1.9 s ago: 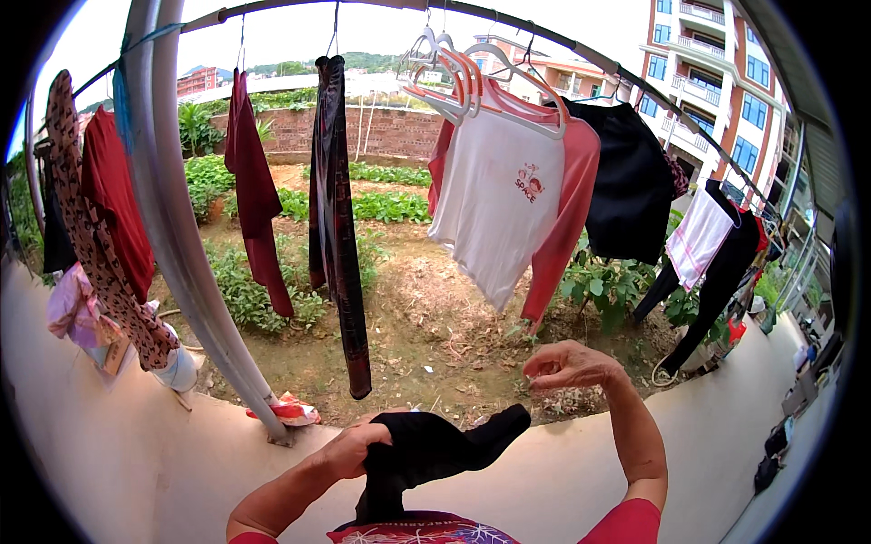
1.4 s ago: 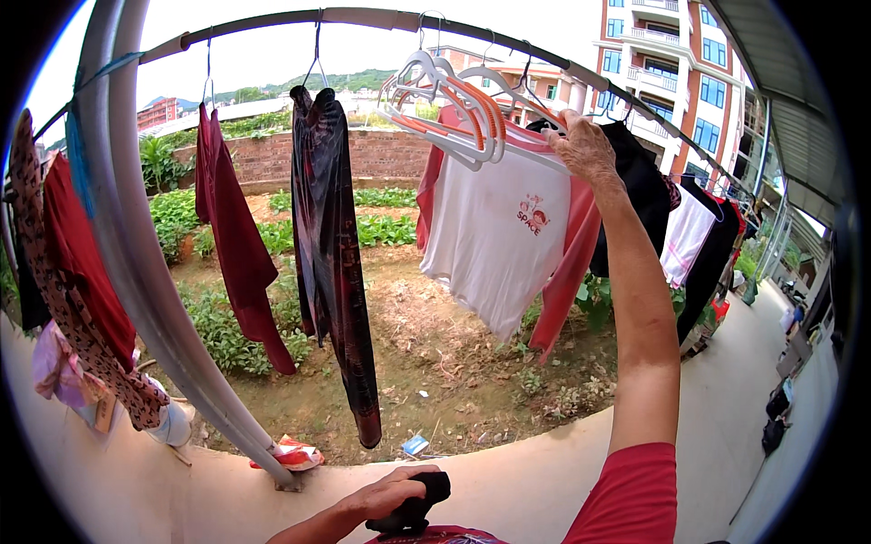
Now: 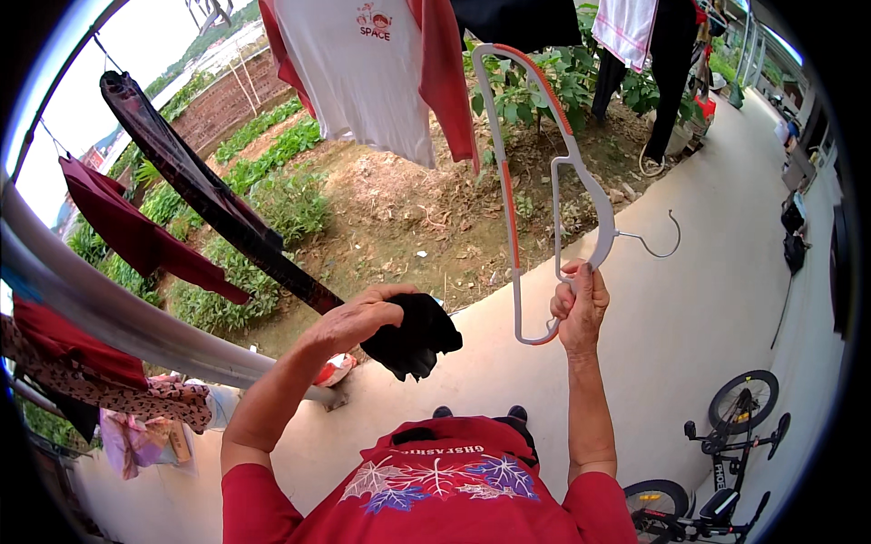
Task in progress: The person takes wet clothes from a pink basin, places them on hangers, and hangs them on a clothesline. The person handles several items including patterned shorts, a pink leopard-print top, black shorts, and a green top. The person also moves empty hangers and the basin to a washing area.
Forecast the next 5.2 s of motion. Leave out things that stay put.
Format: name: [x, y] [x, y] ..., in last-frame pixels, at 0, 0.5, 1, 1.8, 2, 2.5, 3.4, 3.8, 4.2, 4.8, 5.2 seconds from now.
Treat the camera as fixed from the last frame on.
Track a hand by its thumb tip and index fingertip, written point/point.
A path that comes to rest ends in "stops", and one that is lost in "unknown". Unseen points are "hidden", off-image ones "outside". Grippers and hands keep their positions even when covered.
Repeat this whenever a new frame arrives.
black shorts: [412, 335] [440, 308] [461, 316] [495, 324] [514, 329] [560, 272] [652, 256] [688, 163] [632, 41] [578, 6] outside
white and orange plastic hanger: [551, 197] [558, 186] [481, 271] [503, 262] [533, 260] [592, 206] [719, 157] [706, 53] outside outside outside
left hand: [399, 325]/[423, 306] [436, 268]/[461, 250] [368, 244]/[374, 245] [379, 267]/[410, 262] [444, 287]/[445, 261] [489, 218]/[481, 212] [586, 161]/[567, 136] [533, 212]/[528, 210] [538, 232]/[539, 232] [536, 198]/[536, 201] [548, 194]/[544, 197]
right hand: [586, 264]/[565, 273] [582, 281]/[551, 286] [564, 295]/[564, 300] [588, 266]/[589, 272] [597, 264]/[610, 276] [671, 239]/[671, 228] [763, 204]/[764, 201] [743, 101]/[744, 105] outside outside outside

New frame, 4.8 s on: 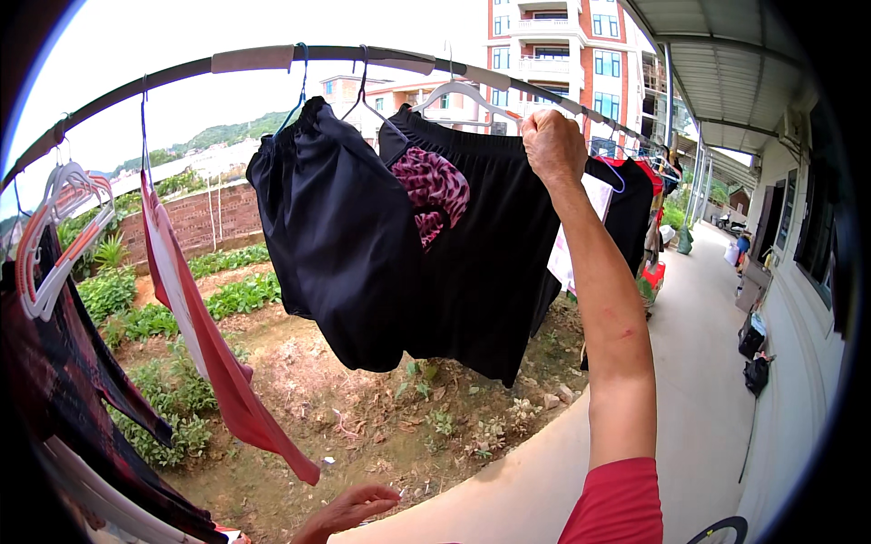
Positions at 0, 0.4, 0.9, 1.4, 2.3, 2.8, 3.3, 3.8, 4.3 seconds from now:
black shorts: [487, 252] [485, 232] [473, 265] stops
white and orange plastic hanger: [456, 105] [474, 120] [487, 131] [487, 131] hidden hidden hidden hidden hidden
left hand: [391, 503]/[397, 499] [407, 499]/[408, 494] [422, 516]/[425, 515] outside unknown
right hand: [527, 120]/[533, 134] [520, 136]/[525, 143] [600, 194]/[604, 189] outside unknown

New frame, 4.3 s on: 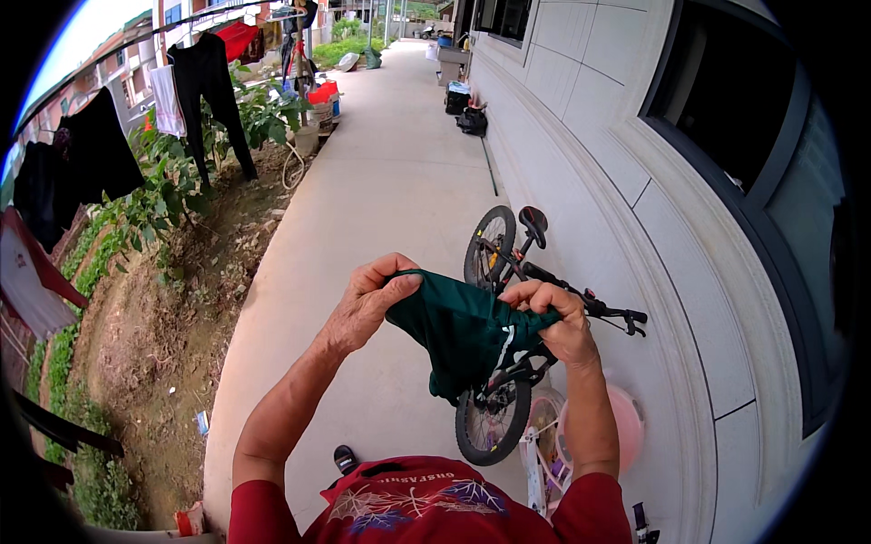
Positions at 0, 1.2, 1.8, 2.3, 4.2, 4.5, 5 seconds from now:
dark green shorts with white stripes: [465, 330] [242, 304] [244, 258] [268, 293] [259, 313] [240, 348] [185, 316]
left hand: [416, 274]/[419, 285] [244, 342]/[245, 330] [188, 269]/[171, 263] [225, 287]/[226, 278] [208, 325]/[200, 318] [200, 346]/[189, 340] [144, 323]/[142, 328]
right hand: [537, 326]/[541, 318] [216, 241]/[210, 247] [309, 234]/[314, 224] [330, 253]/[317, 252] [326, 281]/[323, 272] [294, 311]/[295, 301] [213, 258]/[218, 255]

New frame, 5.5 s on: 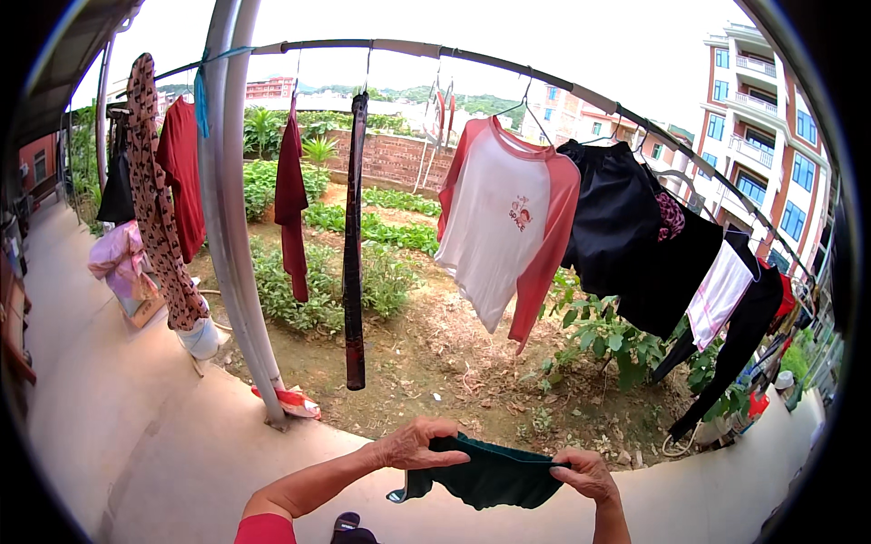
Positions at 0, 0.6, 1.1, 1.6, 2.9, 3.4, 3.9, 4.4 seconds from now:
dark green shorts with white stripes: [487, 476] [324, 412] [331, 406] [335, 409] [318, 418] [358, 429] [418, 434] outside
white and orange plastic hanger: [448, 114] [448, 114] [442, 112] [466, 115] [483, 119] [487, 269] [450, 392] [504, 515]
left hand: [466, 459]/[451, 448] [382, 405]/[369, 400] [369, 399]/[358, 398] [370, 403]/[359, 402] [351, 414]/[338, 411] [370, 408]/[366, 412] [417, 387]/[415, 396] [491, 518]/[462, 519]
right hand: [554, 471]/[554, 469] [490, 280]/[490, 272] [474, 114]/[472, 110] [491, 119]/[491, 122] [522, 146]/[524, 147] [530, 345]/[527, 337] [503, 495]/[499, 481] outside/[511, 535]

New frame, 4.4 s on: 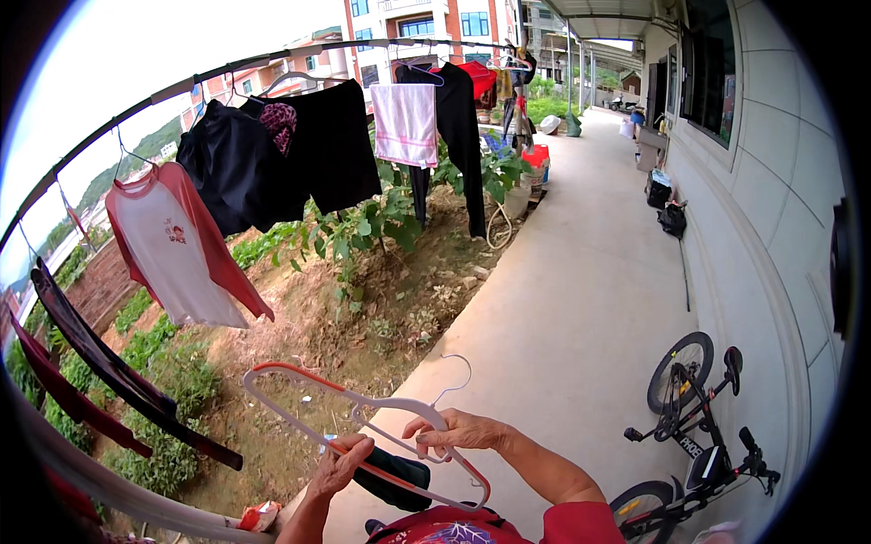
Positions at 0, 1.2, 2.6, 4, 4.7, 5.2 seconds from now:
dark green shorts with white stripes: [395, 479] [386, 429] [333, 445] [341, 432] [338, 439] [306, 429]
white and orange plastic hanger: [381, 428] [477, 298] [336, 348] [329, 391] [342, 389] [308, 366]
left hand: [370, 442]/[364, 461] [356, 419]/[347, 409] [302, 451]/[302, 444] [277, 420]/[257, 414] [285, 423]/[268, 418] [216, 401]/[216, 399]
right hand: [421, 436]/[407, 433] [532, 315]/[510, 312] [409, 358]/[386, 377] [356, 392]/[364, 398] [364, 383]/[357, 367] [394, 357]/[382, 354]

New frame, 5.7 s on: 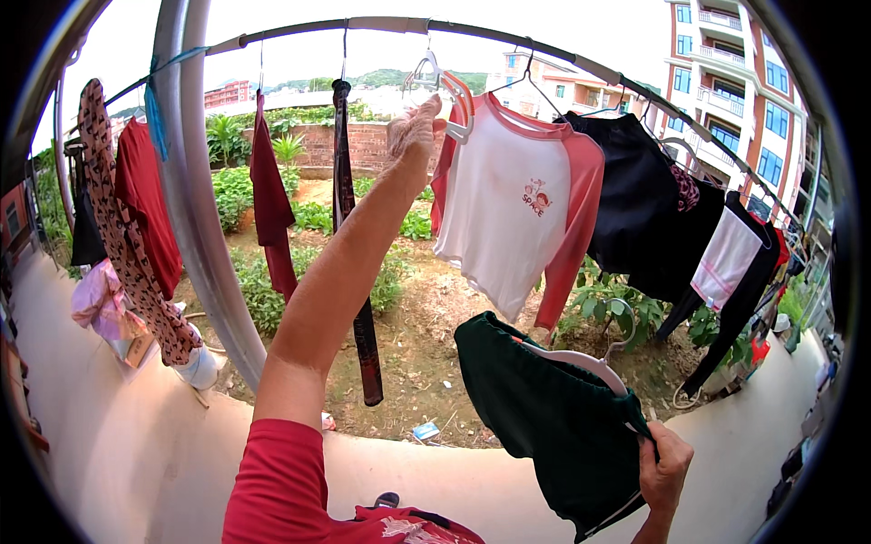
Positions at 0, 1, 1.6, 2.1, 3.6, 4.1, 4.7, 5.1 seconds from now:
dark green shorts with white stripes: [551, 422] [484, 286] [462, 151] [436, 150] [536, 193] hidden hidden hidden
white and orange plastic hanger: [578, 367] [499, 215] [456, 52] [441, 66] hidden hidden hidden hidden
white and orange plastic hanger: [438, 102] [429, 79] [349, 192] [353, 264] [654, 490] [707, 481] [699, 536] hidden
white and orange plastic hanger: [448, 102] [436, 79] [353, 192] [359, 266] [656, 495] [705, 518] outside hidden
left hand: [443, 97]/[432, 111] [446, 59]/[439, 70] [368, 239]/[354, 187] [346, 374]/[344, 295] [681, 472]/[682, 463] [712, 487]/[722, 483] outside unknown
right hand: [647, 437]/[649, 427] [561, 280]/[561, 272] [500, 87]/[505, 88] [473, 92]/[476, 91] [672, 479]/[670, 475] [704, 515]/[710, 513] outside unknown

